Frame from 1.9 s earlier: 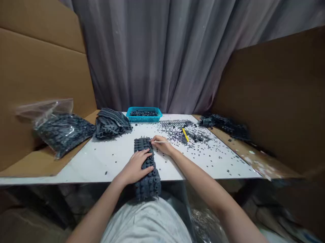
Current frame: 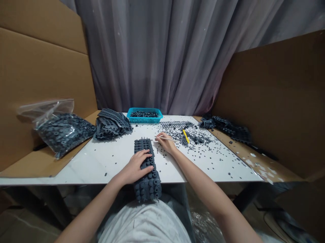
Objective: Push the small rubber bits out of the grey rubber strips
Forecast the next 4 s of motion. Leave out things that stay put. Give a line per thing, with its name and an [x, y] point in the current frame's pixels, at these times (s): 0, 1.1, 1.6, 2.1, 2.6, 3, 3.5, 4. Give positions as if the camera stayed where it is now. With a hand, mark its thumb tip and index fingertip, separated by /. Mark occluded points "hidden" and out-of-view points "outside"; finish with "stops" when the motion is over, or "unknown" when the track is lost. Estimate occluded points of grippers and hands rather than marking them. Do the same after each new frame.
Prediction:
thin white stick tool: [167, 139] [176, 134] [166, 140] stops
left hand: [152, 167]/[153, 156] [149, 145]/[149, 145] [149, 144]/[149, 144] [149, 144]/[148, 145] [149, 144]/[149, 145] [149, 143]/[149, 141] [148, 136]/[146, 136] [149, 137]/[146, 134]
right hand: [157, 137]/[158, 138] [166, 132]/[167, 135] [153, 142]/[154, 143] [152, 143]/[153, 144] [152, 143]/[153, 144] [154, 140]/[154, 141] stops

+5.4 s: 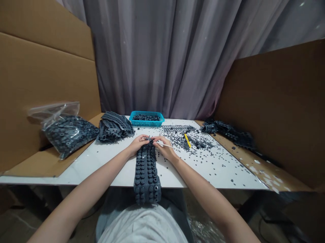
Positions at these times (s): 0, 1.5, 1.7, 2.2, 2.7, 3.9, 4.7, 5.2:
grey rubber strip: [147, 171] [147, 154] stops
thin white stick tool: [164, 144] [171, 149] [172, 171] [174, 179] [173, 181] [173, 173] [172, 174] [169, 169]
left hand: [151, 141]/[149, 138] [149, 134]/[149, 129] [146, 172]/[149, 169] [143, 185]/[153, 173] [148, 189]/[154, 175] stops
right hand: [154, 143]/[153, 143] [157, 149]/[156, 150] [158, 170]/[157, 170] [157, 176]/[155, 174] [156, 174]/[154, 174] [156, 166]/[154, 165] [155, 168]/[152, 165] [156, 160]/[154, 158]

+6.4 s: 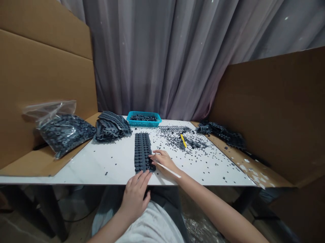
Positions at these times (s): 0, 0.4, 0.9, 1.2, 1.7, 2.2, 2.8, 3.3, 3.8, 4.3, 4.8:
thin white stick tool: [167, 169] [166, 165] [165, 165] [167, 155] [165, 157] [165, 155] [165, 156] [164, 152] [162, 151] [163, 153] [160, 147]
right hand: [152, 162]/[151, 161] [152, 165]/[151, 164] [153, 156]/[151, 157] [154, 153]/[153, 154] [152, 157]/[151, 158] [156, 150]/[154, 150] [150, 156]/[149, 156] [154, 147]/[152, 146] [150, 152]/[148, 152] [150, 152]/[148, 152] [150, 147]/[149, 148]

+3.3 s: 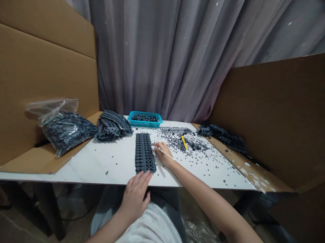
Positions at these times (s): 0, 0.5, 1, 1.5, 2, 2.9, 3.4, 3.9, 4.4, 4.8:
thin white stick tool: [165, 153] [163, 152] [163, 155] [161, 147] [161, 151] [160, 148] [160, 145] [159, 145] [159, 146] [156, 143]
right hand: [155, 147]/[153, 147] [151, 152]/[149, 152] [151, 152]/[149, 152] [151, 148]/[150, 149] [150, 149]/[148, 149] [149, 148]/[148, 148] [151, 143]/[150, 143] stops

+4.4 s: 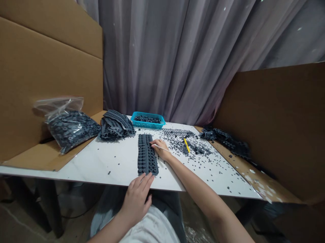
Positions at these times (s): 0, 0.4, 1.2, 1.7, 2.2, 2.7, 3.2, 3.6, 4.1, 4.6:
thin white stick tool: [161, 148] [159, 144] [158, 142] [159, 143] [158, 140] [156, 140] [157, 136] stops
right hand: [152, 145]/[150, 144] [151, 144]/[150, 145] [150, 141]/[150, 142] [151, 142]/[150, 142] [152, 139]/[152, 140] stops

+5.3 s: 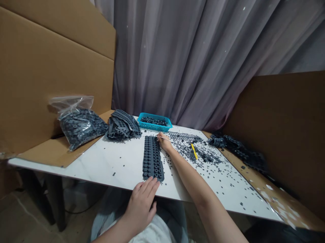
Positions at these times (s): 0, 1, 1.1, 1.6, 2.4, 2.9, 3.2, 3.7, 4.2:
thin white stick tool: [161, 138] [162, 139] [162, 139] [164, 137] [157, 143] [166, 135] [166, 139] [170, 140] [175, 138]
left hand: [153, 198]/[161, 183] [154, 198]/[160, 183] [154, 198]/[160, 183] [154, 198]/[161, 183] [150, 201]/[160, 183] [151, 205]/[162, 187] [151, 152]/[151, 145] [153, 135]/[151, 132] [157, 134]/[157, 134]
right hand: [158, 136]/[156, 137] [156, 139]/[156, 140] [156, 139]/[155, 140] [160, 135]/[158, 136] [157, 139]/[157, 139] [165, 131]/[162, 132] [164, 134]/[163, 132] [164, 136]/[163, 138] [167, 134]/[169, 136]

